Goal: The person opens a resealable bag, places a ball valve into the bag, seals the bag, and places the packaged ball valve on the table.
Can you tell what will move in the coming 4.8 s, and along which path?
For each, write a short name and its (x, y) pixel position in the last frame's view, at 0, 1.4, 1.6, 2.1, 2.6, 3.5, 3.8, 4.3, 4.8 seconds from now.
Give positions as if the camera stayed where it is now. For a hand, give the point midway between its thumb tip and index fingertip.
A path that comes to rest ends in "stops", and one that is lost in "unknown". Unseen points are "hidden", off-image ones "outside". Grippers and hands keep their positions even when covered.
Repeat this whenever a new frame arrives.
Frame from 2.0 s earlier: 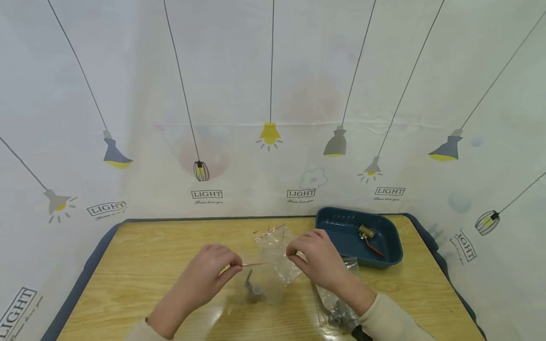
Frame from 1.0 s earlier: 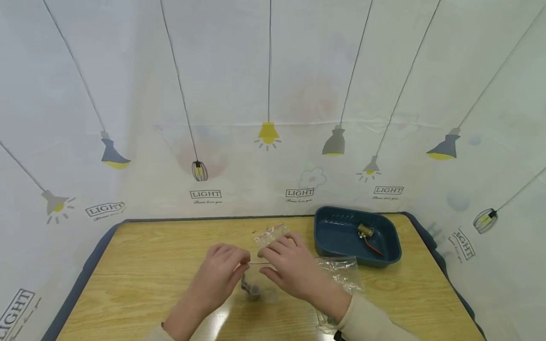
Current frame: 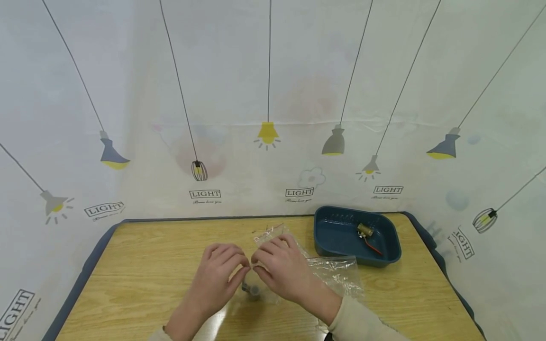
right hand: (255, 260) (257, 262) (258, 262) (256, 262) (259, 262) (265, 261) (266, 260) (270, 259) (272, 259)

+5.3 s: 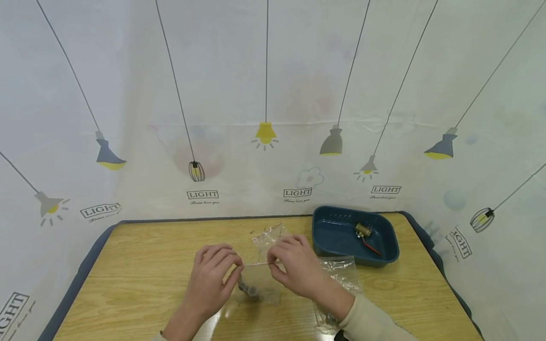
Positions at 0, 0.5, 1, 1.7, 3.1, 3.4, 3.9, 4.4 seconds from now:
right hand: (272, 259) (275, 258) (277, 258) (278, 257) (284, 254) (285, 254) (286, 253) (290, 252)

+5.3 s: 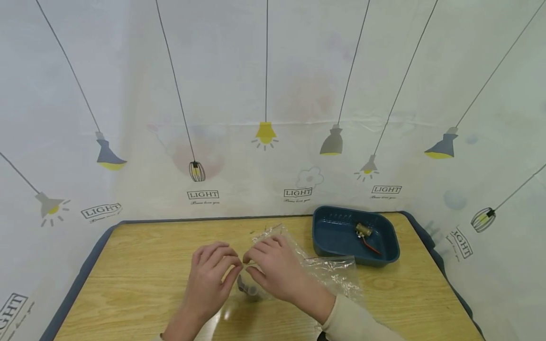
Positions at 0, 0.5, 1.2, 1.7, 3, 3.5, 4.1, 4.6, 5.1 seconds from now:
right hand: (248, 261) (248, 261) (249, 262) (249, 260) (266, 259) (276, 257) (286, 253) (290, 253) (292, 251)

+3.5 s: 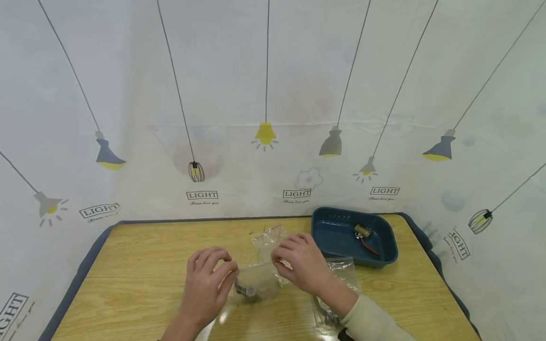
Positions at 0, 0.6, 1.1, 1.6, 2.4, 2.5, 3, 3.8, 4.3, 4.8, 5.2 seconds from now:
clear resealable bag with blue-handled ball valve: (256, 281) (258, 279) (258, 280) (259, 279) (257, 280) (256, 280) (251, 284) (250, 284) (249, 288) (243, 298) (242, 302)
left hand: (241, 266) (239, 266) (239, 266) (241, 266) (237, 266) (237, 266) (227, 264) (217, 260) (213, 260) (207, 268) (205, 269)
right hand: (275, 258) (285, 254) (289, 253) (291, 252) (274, 264) (272, 265) (265, 277) (264, 278) (262, 283) (255, 293) (252, 298)

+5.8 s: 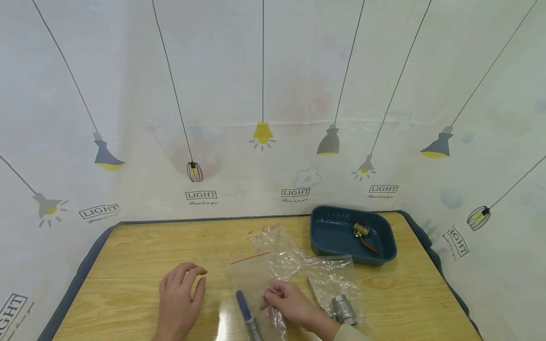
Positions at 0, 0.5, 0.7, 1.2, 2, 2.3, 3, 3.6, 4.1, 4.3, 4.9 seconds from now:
clear resealable bag with blue-handled ball valve: (258, 297) (273, 300) stops
left hand: (210, 271) (213, 274) (214, 275) (216, 277) (228, 272) (237, 260) (251, 245) (260, 242) (262, 242) (261, 241) (253, 230)
right hand: (265, 289) (285, 292) (294, 287) (300, 281) (307, 269) (305, 266) (298, 266) (300, 266) (297, 269) stops

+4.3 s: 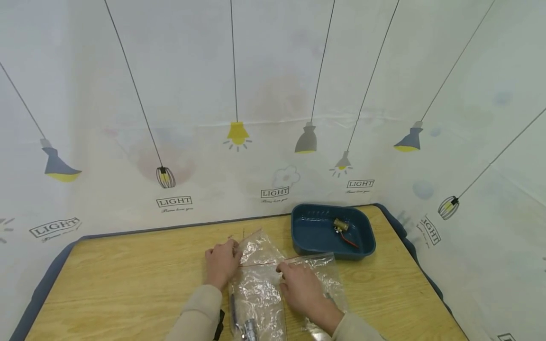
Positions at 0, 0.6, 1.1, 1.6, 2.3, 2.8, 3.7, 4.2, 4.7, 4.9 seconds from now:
empty clear resealable bag: (260, 252) (253, 247) (235, 239) (217, 254) (218, 301) (233, 308) (237, 309) stops
left hand: (243, 245) (233, 234) (219, 224) (210, 228) (219, 267) (234, 279) (241, 282) (242, 281) (242, 280) (242, 276)
right hand: (281, 272) (277, 274) (275, 278) (272, 278) (256, 277) (248, 279) (247, 281) (248, 287) stops

